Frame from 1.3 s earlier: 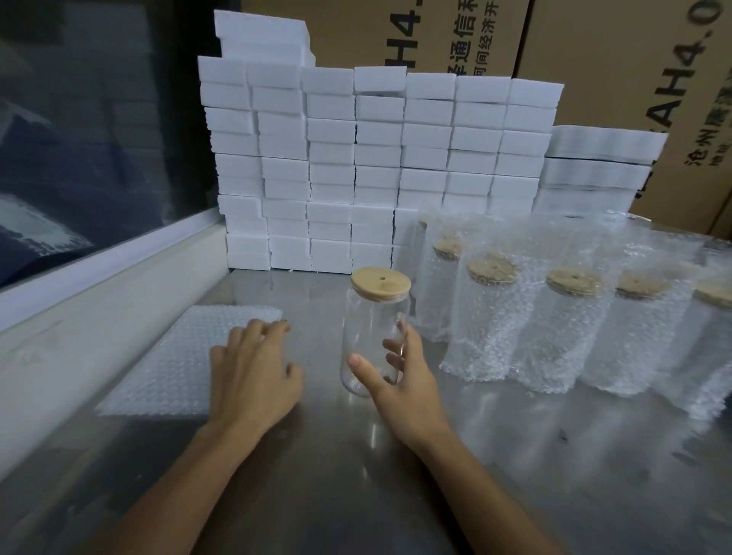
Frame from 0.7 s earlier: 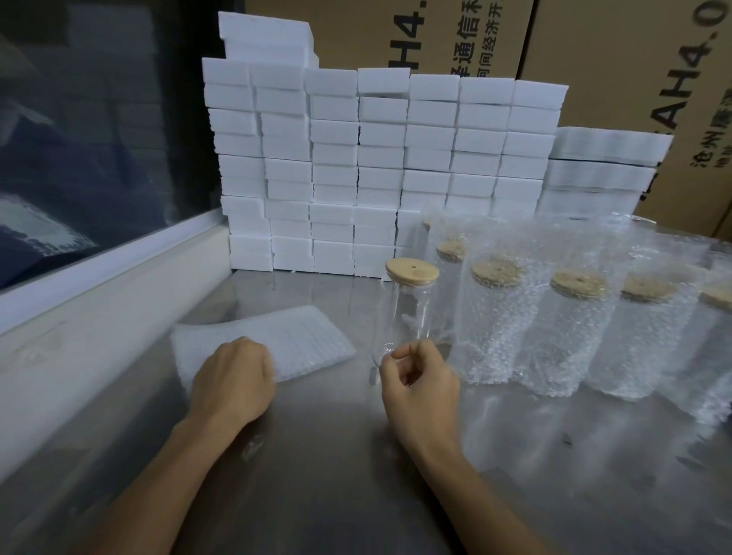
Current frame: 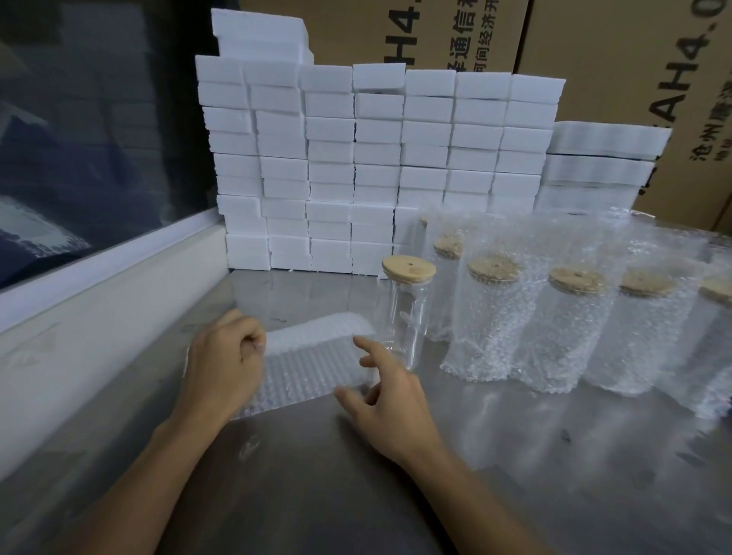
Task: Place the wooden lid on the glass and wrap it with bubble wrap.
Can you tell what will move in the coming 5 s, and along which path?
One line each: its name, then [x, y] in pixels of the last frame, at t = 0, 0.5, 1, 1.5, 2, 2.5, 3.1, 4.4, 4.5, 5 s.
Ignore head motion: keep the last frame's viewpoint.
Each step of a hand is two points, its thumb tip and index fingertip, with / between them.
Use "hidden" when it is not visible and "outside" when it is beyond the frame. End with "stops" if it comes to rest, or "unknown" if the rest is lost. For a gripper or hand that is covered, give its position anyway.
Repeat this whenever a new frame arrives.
glass with wooden lid: [404, 312] [404, 312] [404, 312] [404, 312] [404, 312] [404, 312] [398, 314] [359, 339] [354, 346] [333, 354]
bubble wrap bag: [300, 341] [301, 370] [320, 357] [323, 356] [322, 359] [326, 351] [276, 297] [297, 333] [296, 332] [292, 324]
left hand: [236, 346]/[253, 353] [229, 337]/[250, 344] [247, 306]/[247, 297] [320, 362]/[338, 358] [325, 342]/[327, 365] [321, 340]/[329, 338] [277, 344]/[305, 331] [326, 377]/[321, 298] [340, 360]/[330, 299] [319, 370]/[299, 296]
right hand: [333, 387]/[349, 335] [351, 370]/[338, 354] [356, 346]/[379, 380] [355, 373]/[346, 378] [343, 366]/[360, 380] [348, 353]/[369, 358] [370, 346]/[413, 311] [314, 385]/[344, 338] [313, 385]/[343, 345] [328, 383]/[331, 338]

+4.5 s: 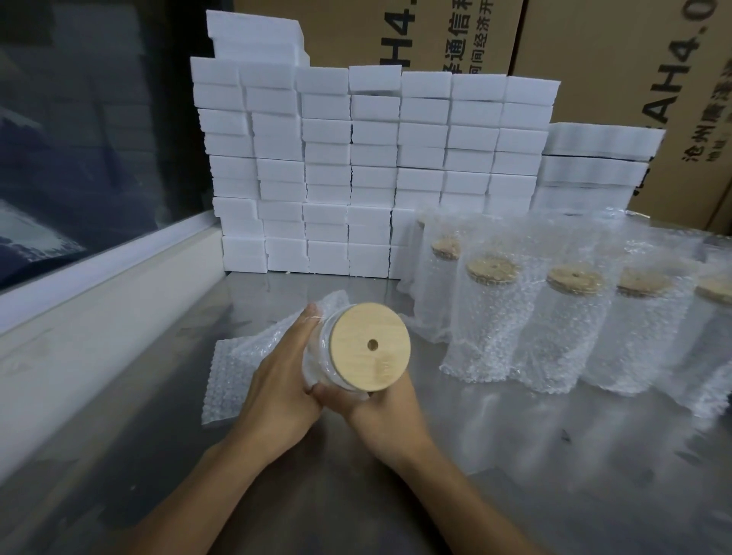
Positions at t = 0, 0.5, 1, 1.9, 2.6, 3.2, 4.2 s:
glass with wooden lid: [353, 348] [332, 356] [343, 343] [361, 349] [304, 310] [401, 308] [416, 296]
bubble wrap bag: [295, 335] [291, 327] [311, 318] [367, 337] [315, 298] [396, 289] [416, 285]
bubble wrap bag: [238, 383] [238, 383] [238, 383] [238, 383] [238, 383] [238, 383] [254, 363]
left hand: [339, 363]/[329, 301] [318, 373]/[297, 298] [322, 378]/[348, 302] [384, 391]/[370, 311] [333, 328]/[304, 288] [329, 333]/[358, 329] [286, 368]/[293, 355]
right hand: [312, 389]/[341, 347] [328, 386]/[329, 340] [339, 371]/[363, 340] [413, 334]/[389, 334] [331, 352]/[346, 308] [351, 348]/[395, 312] [379, 317]/[437, 295]

